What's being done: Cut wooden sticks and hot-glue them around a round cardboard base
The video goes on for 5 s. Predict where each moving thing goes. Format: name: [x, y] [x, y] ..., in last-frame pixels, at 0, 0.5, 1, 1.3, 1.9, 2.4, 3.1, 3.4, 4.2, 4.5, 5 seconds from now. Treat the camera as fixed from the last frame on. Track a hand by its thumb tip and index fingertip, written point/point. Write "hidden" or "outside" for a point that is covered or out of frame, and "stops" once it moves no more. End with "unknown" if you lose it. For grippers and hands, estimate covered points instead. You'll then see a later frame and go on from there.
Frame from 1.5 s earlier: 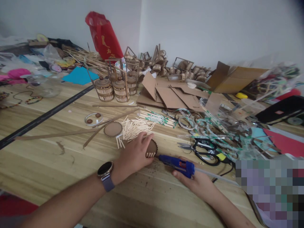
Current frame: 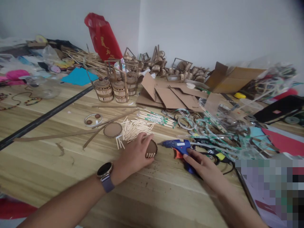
blue hot glue gun: [180, 146] [178, 145] [178, 145] [178, 145] [178, 145] [178, 145] [178, 145] [179, 147] [186, 162] [182, 165] [180, 166]
short wooden stick: hidden hidden [153, 129] [161, 138] [156, 157] [155, 157] [152, 158] hidden hidden hidden hidden
left hand: [150, 157]/[153, 135] [149, 157]/[152, 137] [149, 159]/[152, 139] [149, 159]/[153, 138] [149, 159]/[153, 138] [148, 159]/[153, 138] [150, 165]/[152, 136] [151, 161]/[153, 136] [148, 158]/[153, 138] [148, 158]/[150, 150] [150, 160]/[148, 155]
right hand: [182, 154]/[180, 152] [163, 139]/[160, 140] [156, 135]/[152, 134] [161, 142]/[161, 145] [160, 158]/[156, 161] [157, 156]/[156, 160] [176, 150]/[176, 154] [181, 156]/[184, 154] [178, 169]/[176, 166] [174, 170]/[170, 167] [172, 170]/[170, 169]

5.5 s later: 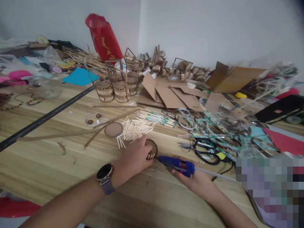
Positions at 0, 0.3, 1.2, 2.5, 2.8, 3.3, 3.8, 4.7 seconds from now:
blue hot glue gun: [180, 165] [180, 165] [187, 152] [178, 143] stops
short wooden stick: hidden hidden hidden [151, 125] [162, 143] [158, 158] [156, 157] [155, 158]
left hand: [151, 159]/[149, 154] [150, 158]/[149, 154] [151, 160]/[149, 155] [152, 160]/[150, 151] [152, 160]/[151, 150] [152, 159]/[151, 151] [152, 159]/[151, 151] [154, 163]/[152, 145]
right hand: [172, 169]/[170, 168] [172, 168]/[170, 168] [176, 153]/[177, 159] [154, 127]/[149, 126] [162, 144]/[162, 148] [161, 161]/[159, 163] [158, 159]/[158, 163] [181, 150]/[185, 152]

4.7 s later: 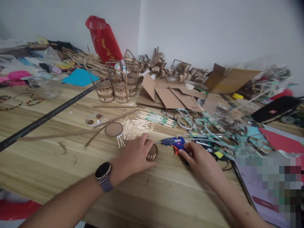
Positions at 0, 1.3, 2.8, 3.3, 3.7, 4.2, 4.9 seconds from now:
blue hot glue gun: [177, 143] [181, 159] [177, 161] [177, 161] [181, 156] [177, 142] [177, 143]
left hand: [154, 162]/[152, 145] [149, 156]/[151, 141] [150, 157]/[147, 151] [150, 157]/[147, 152] [151, 158]/[148, 153] stops
right hand: [180, 149]/[184, 151] [173, 165]/[170, 164] [170, 165]/[169, 165] [170, 165]/[168, 165] [171, 159]/[169, 157] [183, 147]/[180, 146] [146, 126]/[144, 127]

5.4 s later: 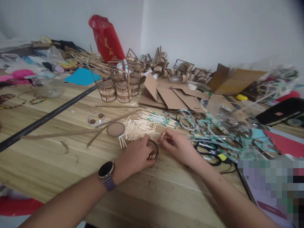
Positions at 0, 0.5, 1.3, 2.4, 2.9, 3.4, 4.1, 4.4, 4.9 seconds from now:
blue hot glue gun: [180, 145] [180, 145] [180, 145] [178, 144] [189, 148] [193, 150] [182, 162] [180, 164] [180, 164]
short wooden stick: [162, 137] [158, 156] [156, 156] hidden hidden hidden hidden hidden hidden
left hand: [153, 160]/[152, 152] [154, 160]/[153, 151] [152, 159]/[151, 150] [153, 159]/[154, 139] [151, 156]/[155, 136] [150, 155]/[154, 134] stops
right hand: [161, 139]/[160, 142] [160, 157]/[157, 161] [158, 155]/[156, 161] [182, 154]/[184, 153] [184, 158]/[187, 157] [184, 160]/[188, 161] [175, 165]/[173, 164] [173, 166]/[170, 166] [172, 167]/[170, 165]

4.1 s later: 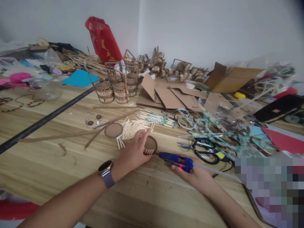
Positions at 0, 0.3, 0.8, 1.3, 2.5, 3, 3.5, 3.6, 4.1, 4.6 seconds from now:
blue hot glue gun: [180, 161] [177, 163] [177, 163] [176, 163] [180, 140] stops
short wooden stick: hidden hidden hidden hidden hidden hidden [153, 126] [157, 128] [156, 152] [155, 152]
right hand: [172, 165]/[171, 163] [170, 166]/[169, 165] [169, 166]/[168, 164] [169, 166]/[168, 163] [183, 148]/[182, 146] [156, 126]/[154, 128] [155, 125]/[151, 124] [158, 131]/[156, 131] [157, 153]/[156, 155] [156, 153]/[154, 155]

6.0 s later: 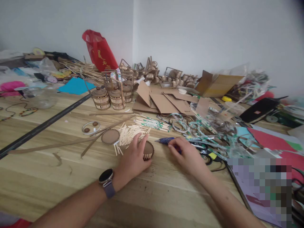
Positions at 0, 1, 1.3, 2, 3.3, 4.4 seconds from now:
blue hot glue gun: [171, 141] [200, 142] [183, 156] [175, 162] stops
right hand: [170, 146]/[169, 149] [186, 152]/[189, 149] [175, 161]/[176, 164] [170, 166]/[168, 168] [167, 165]/[165, 165] [167, 165]/[164, 164]

